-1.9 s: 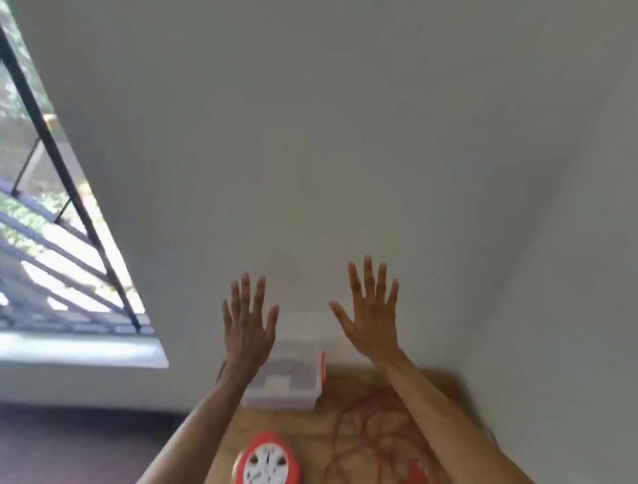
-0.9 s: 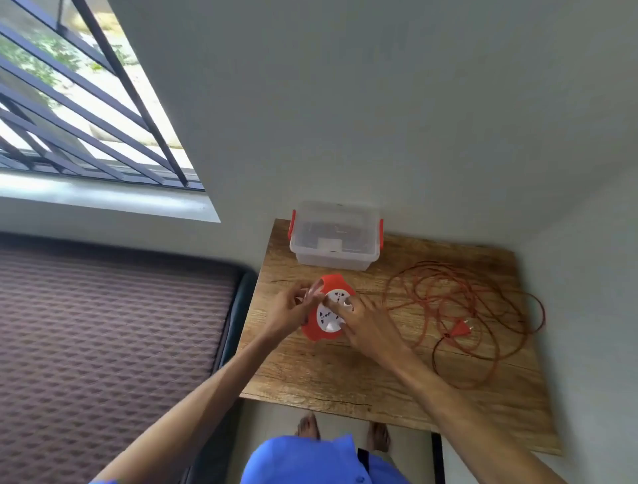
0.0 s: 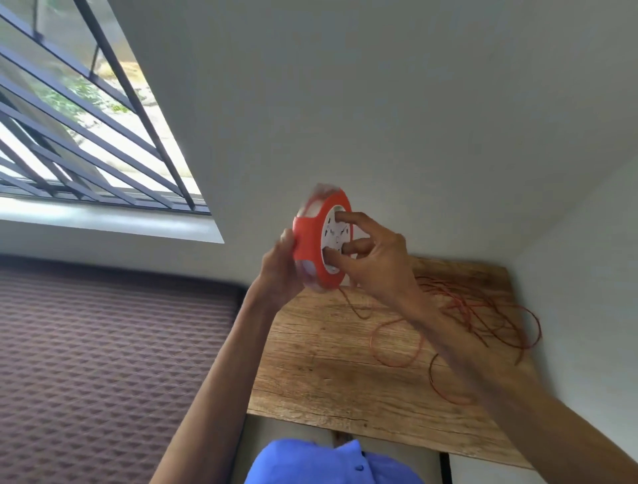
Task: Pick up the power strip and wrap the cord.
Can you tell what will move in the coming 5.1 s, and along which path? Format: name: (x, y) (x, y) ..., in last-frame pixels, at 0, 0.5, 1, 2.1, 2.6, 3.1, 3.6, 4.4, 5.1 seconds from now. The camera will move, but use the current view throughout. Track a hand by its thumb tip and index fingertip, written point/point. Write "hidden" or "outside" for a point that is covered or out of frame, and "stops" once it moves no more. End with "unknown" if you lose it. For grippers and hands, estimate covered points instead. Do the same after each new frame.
red and white round power strip reel with cord: (323, 239) (355, 239) (364, 234) (355, 220) (351, 211) (353, 215) (356, 224) (354, 225) (349, 223)
left hand: (306, 226)/(340, 221) (356, 232)/(377, 223) (359, 223)/(374, 215) (346, 208)/(378, 192) (337, 203)/(370, 192) (347, 209)/(370, 188) (344, 213)/(371, 205) (343, 215)/(368, 205) (341, 212)/(362, 199)
right hand: (323, 249)/(335, 211) (376, 213)/(371, 252) (378, 205)/(382, 237) (364, 239)/(345, 207) (358, 231)/(345, 211) (373, 190)/(377, 217) (371, 190)/(380, 228) (367, 225)/(360, 206) (370, 215)/(376, 219)

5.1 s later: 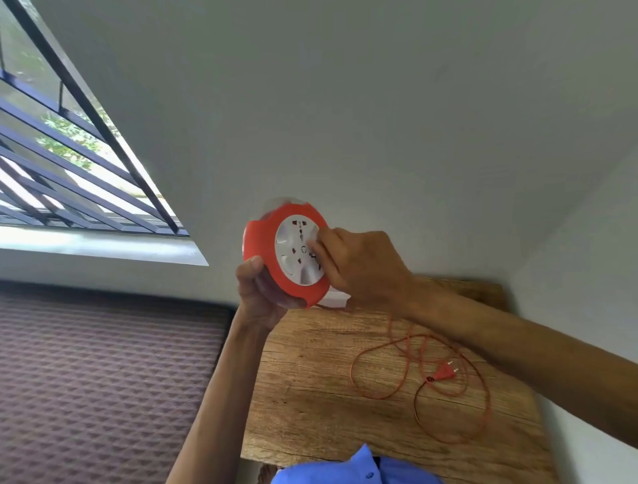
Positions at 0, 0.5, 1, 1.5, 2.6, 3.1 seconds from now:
red and white round power strip reel with cord: (289, 252) (293, 263) (299, 270) (309, 266) (303, 266) (290, 242)
left hand: (274, 242)/(311, 224) (276, 249)/(321, 232) (289, 253)/(333, 244) (304, 248)/(345, 244) (291, 243)/(335, 239) (291, 237)/(331, 225)
right hand: (315, 242)/(326, 245) (319, 270)/(282, 250) (339, 257)/(299, 284) (323, 271)/(298, 247) (343, 242)/(305, 278) (314, 211)/(327, 248)

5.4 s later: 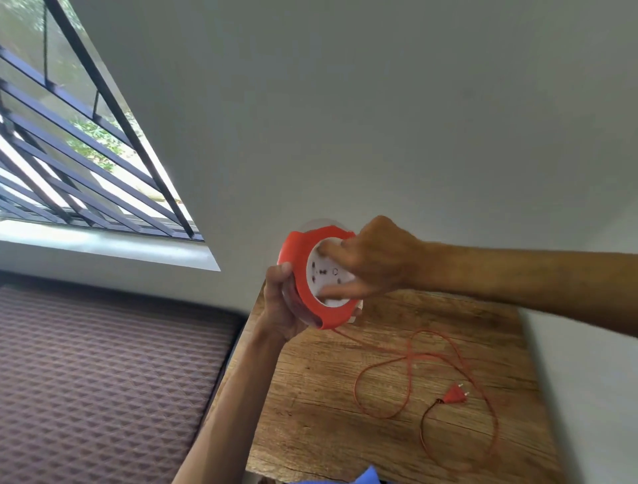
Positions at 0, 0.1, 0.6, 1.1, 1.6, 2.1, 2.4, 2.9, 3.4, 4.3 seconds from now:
red and white round power strip reel with cord: (319, 275) (313, 267) (314, 285) (322, 290) (307, 273) (316, 293) (320, 285) (309, 287) (319, 293) (300, 285)
left hand: (312, 258)/(356, 254) (314, 256)/(353, 253) (302, 263)/(344, 260) (308, 263)/(355, 267) (306, 255)/(353, 259) (303, 269)/(349, 276) (309, 268)/(350, 259) (297, 268)/(339, 269) (308, 269)/(349, 280) (283, 261)/(329, 261)
right hand: (316, 283)/(333, 250) (319, 232)/(353, 270) (351, 286)/(318, 286) (357, 266)/(323, 305) (335, 257)/(330, 296) (349, 285)/(313, 304) (321, 291)/(313, 258) (342, 313)/(313, 291) (360, 272)/(323, 310) (337, 307)/(306, 298)

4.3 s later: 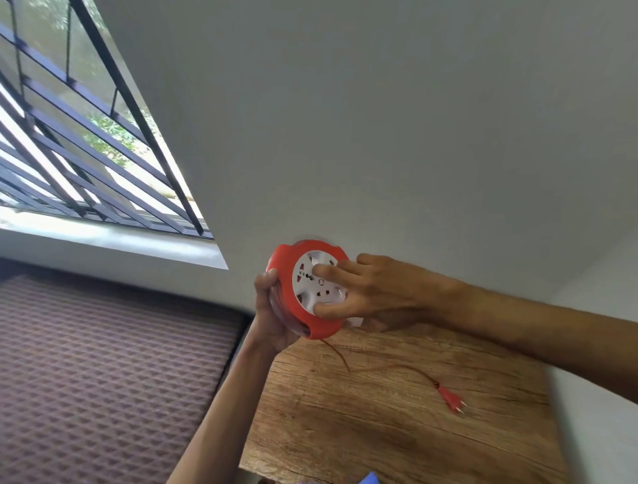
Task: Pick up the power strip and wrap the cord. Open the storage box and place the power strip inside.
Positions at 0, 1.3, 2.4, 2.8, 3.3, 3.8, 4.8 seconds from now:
red and white round power strip reel with cord: (310, 287) (320, 302) (336, 307) (329, 303) (401, 324) (410, 341) (412, 339)
left hand: (294, 263)/(339, 264) (303, 278)/(344, 276) (332, 286)/(359, 290) (312, 284)/(340, 279) (310, 310)/(324, 310) (310, 326)/(321, 331) (277, 273)/(280, 291)
right hand: (346, 310)/(315, 301) (352, 310)/(324, 299) (352, 276)/(356, 319) (366, 301)/(371, 323) (422, 334)/(419, 336) (420, 352)/(423, 352) (382, 294)/(373, 301)

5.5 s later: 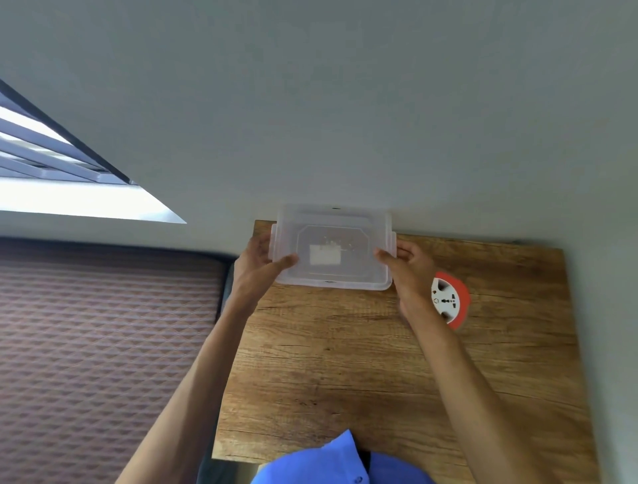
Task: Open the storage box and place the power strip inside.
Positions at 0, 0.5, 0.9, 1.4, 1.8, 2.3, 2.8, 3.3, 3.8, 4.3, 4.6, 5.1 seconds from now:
red and white round power strip reel with cord: (442, 299) (442, 299) (442, 299) (442, 299) (442, 299) (442, 299) (438, 306) (432, 298) (401, 331) (337, 261) (346, 243) (335, 264)
clear plastic box lid: (333, 247) (334, 248) (336, 249) (344, 259) (351, 336) (337, 364) (336, 355) (333, 349) stops
left hand: (298, 255)/(275, 237) (296, 244)/(276, 240) (287, 225)/(281, 235) (284, 254)/(277, 234) (245, 299)/(272, 300) (272, 361)/(270, 353) (273, 361)/(272, 353) (306, 320)/(307, 313) (380, 319)/(374, 310) (316, 249)/(313, 248) (282, 261)/(262, 251) (286, 275)/(272, 266)
right hand: (375, 250)/(390, 240) (374, 249)/(394, 242) (378, 249)/(396, 241) (397, 253)/(406, 249) (424, 291)/(419, 302) (395, 364)/(395, 359) (438, 314)/(453, 316) (443, 307)/(461, 300) (432, 298)/(429, 278) (368, 266)/(369, 242) (364, 243)/(382, 213) (368, 237)/(364, 252)

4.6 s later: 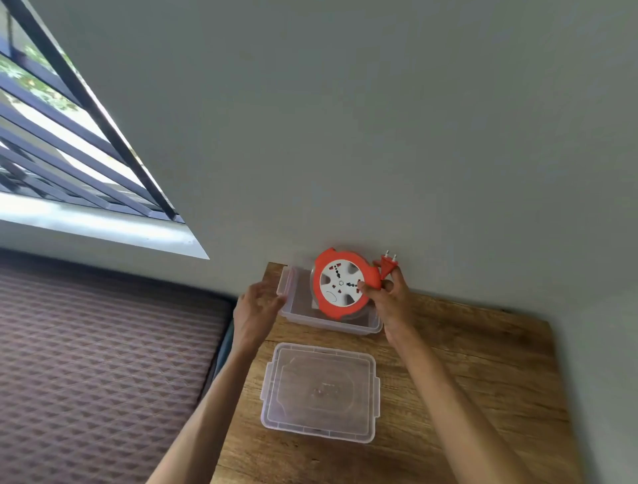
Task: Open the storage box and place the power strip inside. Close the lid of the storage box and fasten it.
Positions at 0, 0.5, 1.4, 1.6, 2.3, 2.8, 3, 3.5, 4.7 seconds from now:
red and white round power strip reel with cord: (342, 284) (331, 304) stops
clear plastic box lid: (320, 392) (320, 392) (320, 392) (320, 392) (324, 385) (327, 345) (334, 313) (333, 305) (341, 302)
clear plastic storage box with red latches: (325, 302) (333, 305) (337, 305) (337, 305) (336, 311) (336, 311) (336, 311) (336, 311) (342, 307)
left hand: (285, 292)/(270, 284) (287, 309)/(277, 300) (289, 310)/(281, 302) (290, 309)/(282, 301) (251, 394)/(266, 385) (266, 327)/(264, 322) (273, 293)/(270, 281) (286, 278)/(289, 289) (301, 275)/(299, 276)
right hand: (356, 285)/(374, 262) (362, 283)/(357, 297) (345, 315)/(360, 286) (349, 314)/(356, 289) (392, 396)/(384, 379) (386, 350)/(388, 345) (390, 316)/(391, 321) (384, 301)/(389, 307) (391, 302)/(385, 312)

